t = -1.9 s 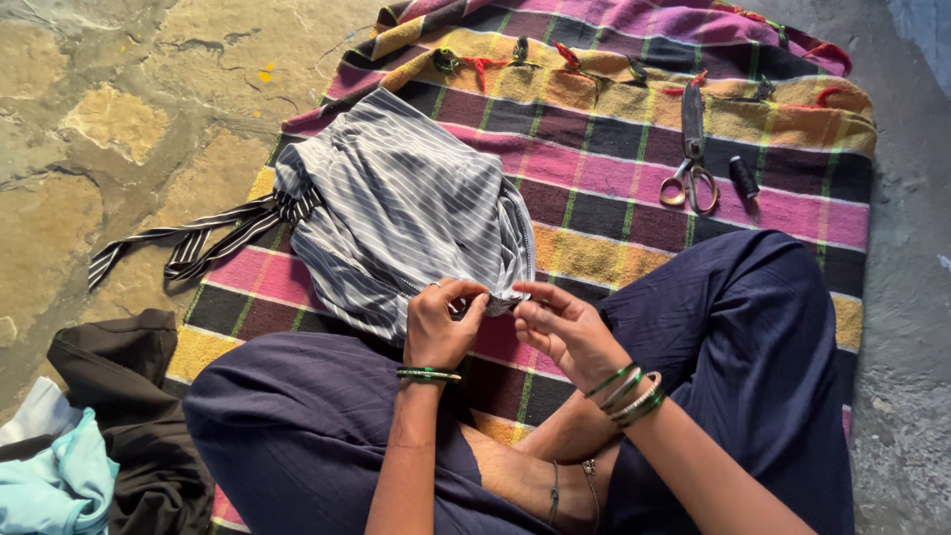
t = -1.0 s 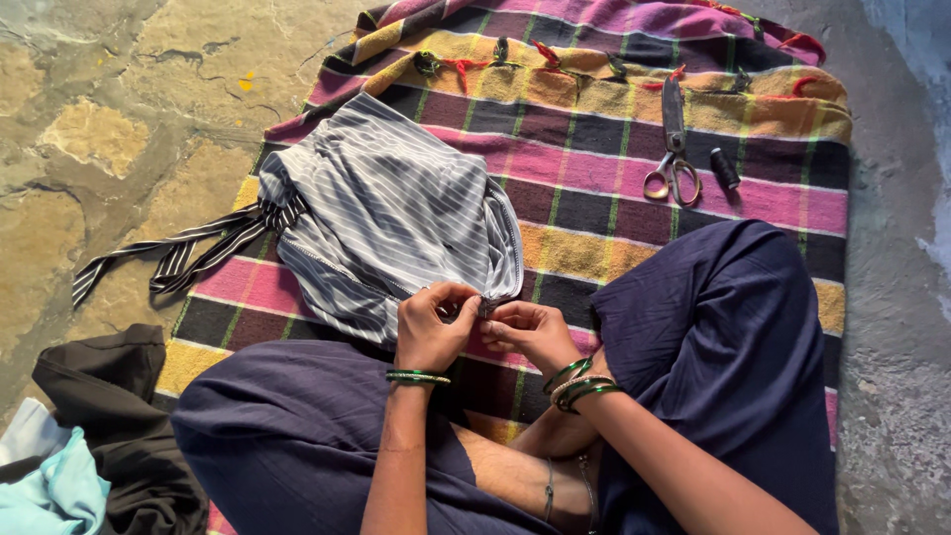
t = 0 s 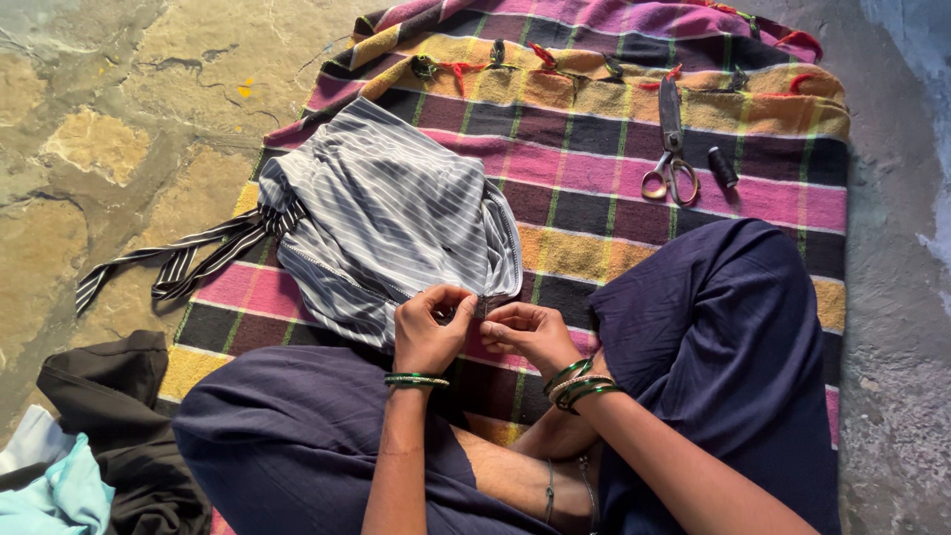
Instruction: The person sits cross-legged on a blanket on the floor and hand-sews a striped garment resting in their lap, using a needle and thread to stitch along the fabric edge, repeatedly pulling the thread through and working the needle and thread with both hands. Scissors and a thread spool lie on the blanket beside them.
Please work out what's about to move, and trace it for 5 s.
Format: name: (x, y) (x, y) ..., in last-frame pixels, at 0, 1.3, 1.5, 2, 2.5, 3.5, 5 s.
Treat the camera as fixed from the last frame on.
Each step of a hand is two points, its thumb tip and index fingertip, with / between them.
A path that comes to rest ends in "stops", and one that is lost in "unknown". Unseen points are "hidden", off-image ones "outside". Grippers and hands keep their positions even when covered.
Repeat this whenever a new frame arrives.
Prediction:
grey and white striped garment: (394, 223) (396, 222) (396, 224) (390, 227) (377, 229) (374, 226) (376, 236)
sewing needle with thread: (484, 317) (485, 311) (488, 306) (504, 294) (499, 278) (528, 192) (586, 82)
right hand: (494, 327)/(490, 320) (496, 317)/(491, 309) (502, 309)/(497, 303) (514, 300)/(508, 271) (511, 289)/(507, 280) (537, 188)/(529, 186) (592, 72)/(586, 75)

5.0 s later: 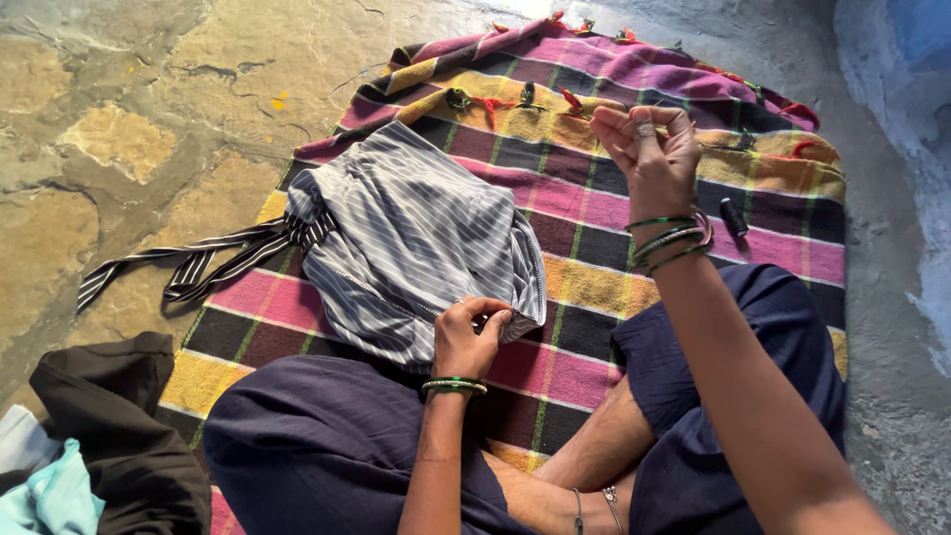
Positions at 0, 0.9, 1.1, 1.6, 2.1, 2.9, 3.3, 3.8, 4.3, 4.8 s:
grey and white striped garment: (419, 247) (423, 242) (422, 243) (421, 242) (419, 240) (438, 238) stops
sewing needle with thread: (636, 122) (657, 141) (660, 137) (622, 153) (559, 272) (511, 318) (509, 317) stops
right hand: (642, 114)/(638, 116) (667, 147)/(659, 147) (663, 145)/(654, 145) (626, 162)/(629, 158) (567, 280)/(560, 278) (522, 324)/(517, 317) (518, 324)/(515, 319) stops

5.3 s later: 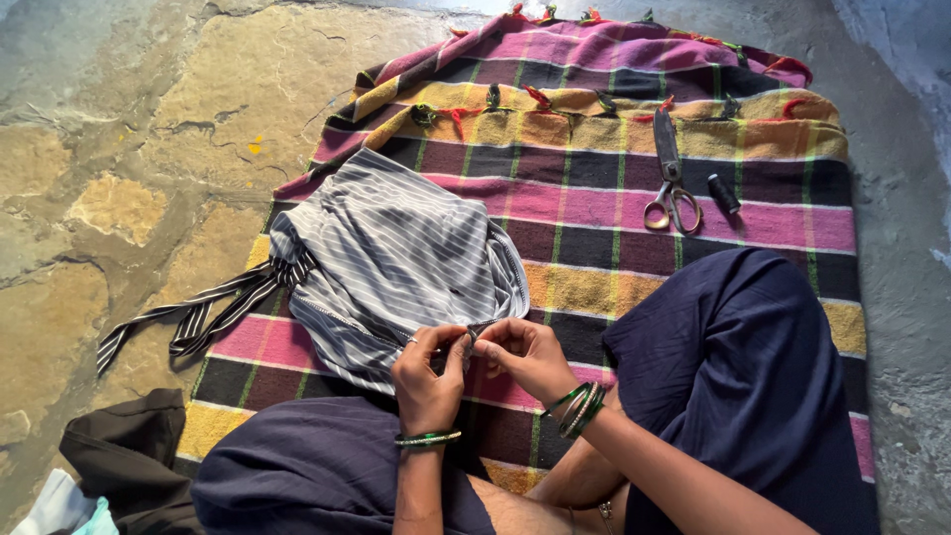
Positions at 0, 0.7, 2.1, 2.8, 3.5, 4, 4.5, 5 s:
sewing needle with thread: (473, 342) (472, 341) (494, 316) (487, 348) (477, 348) (473, 348) (472, 344) (499, 303)
left hand: (464, 337)/(460, 329) (456, 332)/(449, 325) (469, 344)/(472, 346) (462, 345)/(463, 343) stops
right hand: (482, 347)/(481, 342) (479, 349)/(478, 342) (496, 317)/(499, 311) (495, 353)/(492, 346) (484, 354)/(484, 351) (482, 355)/(480, 350) (485, 349)/(481, 340) (511, 306)/(504, 306)

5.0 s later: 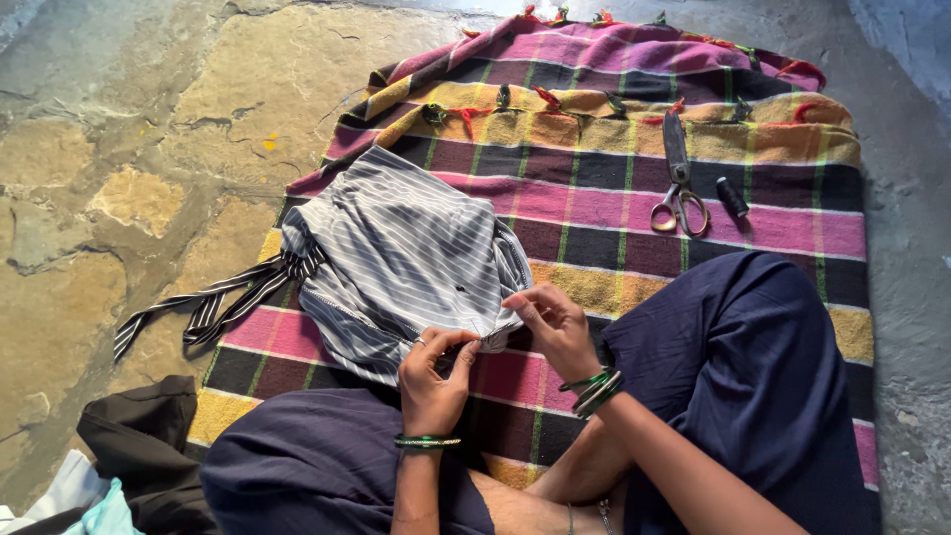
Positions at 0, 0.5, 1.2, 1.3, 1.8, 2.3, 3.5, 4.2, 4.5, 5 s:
grey and white striped garment: (406, 267) (396, 266) (391, 269) (391, 269) (391, 269) (392, 269) (381, 281) stops
sewing needle with thread: (504, 303) (491, 311) (505, 362) (500, 368) (496, 358) (496, 349) (507, 328) (512, 260) (513, 234) (533, 208)
right hand: (515, 306)/(509, 306) (498, 316)/(493, 313) (520, 363)/(511, 355) (513, 370)/(507, 363) (504, 361)/(500, 357) (507, 353)/(502, 348) (518, 338)/(513, 322) (515, 265)/(511, 256) (520, 239)/(520, 233) (535, 211)/(537, 204)

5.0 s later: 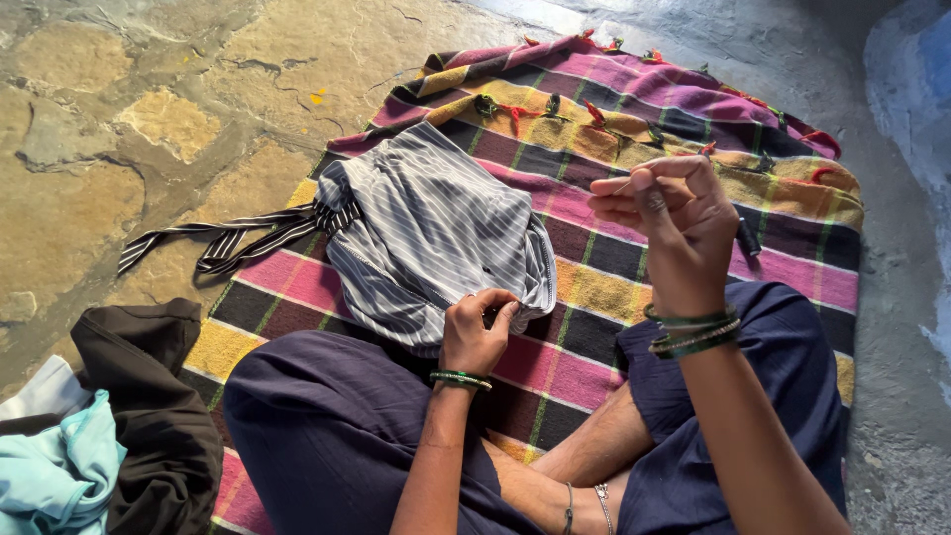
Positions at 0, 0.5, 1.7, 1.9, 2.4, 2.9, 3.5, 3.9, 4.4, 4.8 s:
grey and white striped garment: (437, 242) (438, 244) (444, 241) (442, 236) (446, 232) (457, 225) stops
sewing needle with thread: (637, 174) (643, 154) (676, 144) (582, 245) (536, 301) (527, 319) (612, 251) (531, 317) (522, 323) (521, 321)
right hand: (641, 176)/(640, 172) (647, 152)/(636, 156) (679, 145)/(677, 139) (605, 234)/(595, 230) (546, 305)/(541, 299) (537, 326)/(533, 318) (607, 258)/(609, 257) (539, 322)/(533, 318) (533, 330)/(529, 326) (532, 327)/(526, 322)

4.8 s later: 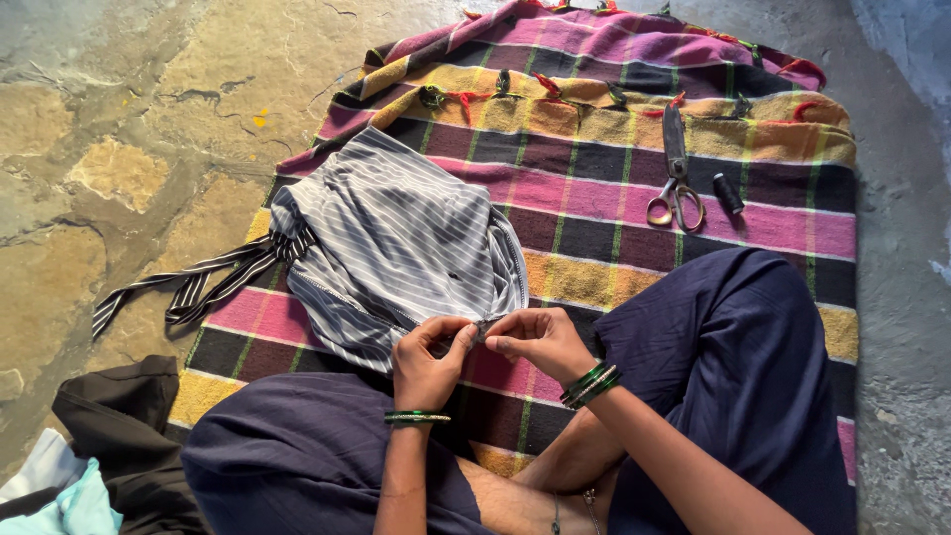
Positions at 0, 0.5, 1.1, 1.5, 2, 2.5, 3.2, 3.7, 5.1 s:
sewing needle with thread: (483, 336) (480, 336) (477, 336) (481, 334) (500, 297) (485, 310) (516, 325) (500, 339) (512, 312)
right hand: (494, 341)/(490, 334) (492, 341)/(488, 332) (490, 342)/(486, 331) (492, 337)/(489, 328) (507, 306)/(502, 299) (492, 315)/(488, 313) (533, 338)/(522, 315) (507, 346)/(509, 333) (522, 322)/(518, 310)

